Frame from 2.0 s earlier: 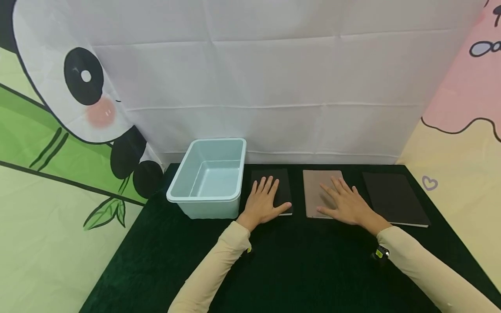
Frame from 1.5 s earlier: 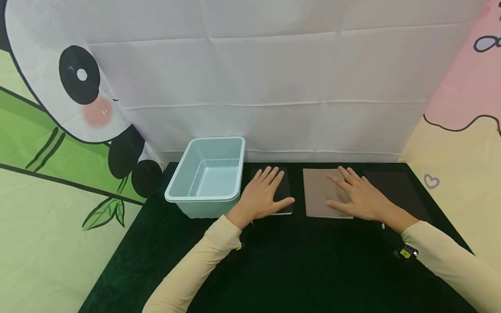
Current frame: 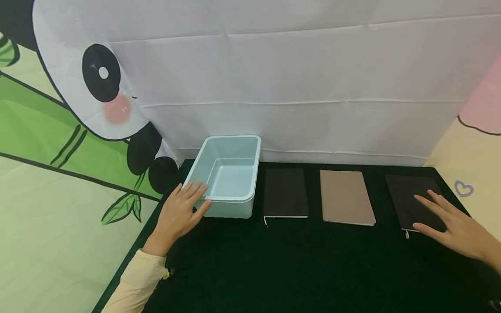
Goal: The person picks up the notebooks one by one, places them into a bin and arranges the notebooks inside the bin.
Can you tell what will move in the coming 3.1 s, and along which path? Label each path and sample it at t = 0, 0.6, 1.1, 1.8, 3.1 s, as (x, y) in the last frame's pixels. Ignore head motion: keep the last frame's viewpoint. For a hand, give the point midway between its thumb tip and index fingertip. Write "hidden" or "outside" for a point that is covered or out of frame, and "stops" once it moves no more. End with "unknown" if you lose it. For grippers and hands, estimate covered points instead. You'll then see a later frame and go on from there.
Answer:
left hand: (203, 195) (197, 198) (194, 197) stops
right hand: (405, 208) (415, 207) (424, 208) (434, 211) (428, 216)

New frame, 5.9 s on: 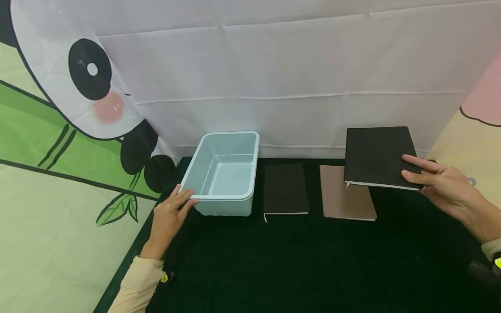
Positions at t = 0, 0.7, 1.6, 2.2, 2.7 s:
black notebook: hidden (321, 142) (261, 141) (234, 149) (225, 161)

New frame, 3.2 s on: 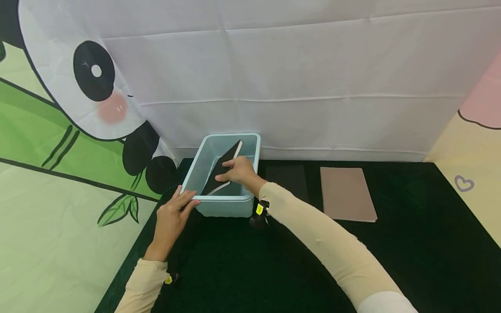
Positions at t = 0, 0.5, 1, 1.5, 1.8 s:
black notebook: hidden (224, 174) (226, 175) (229, 178) (231, 182)

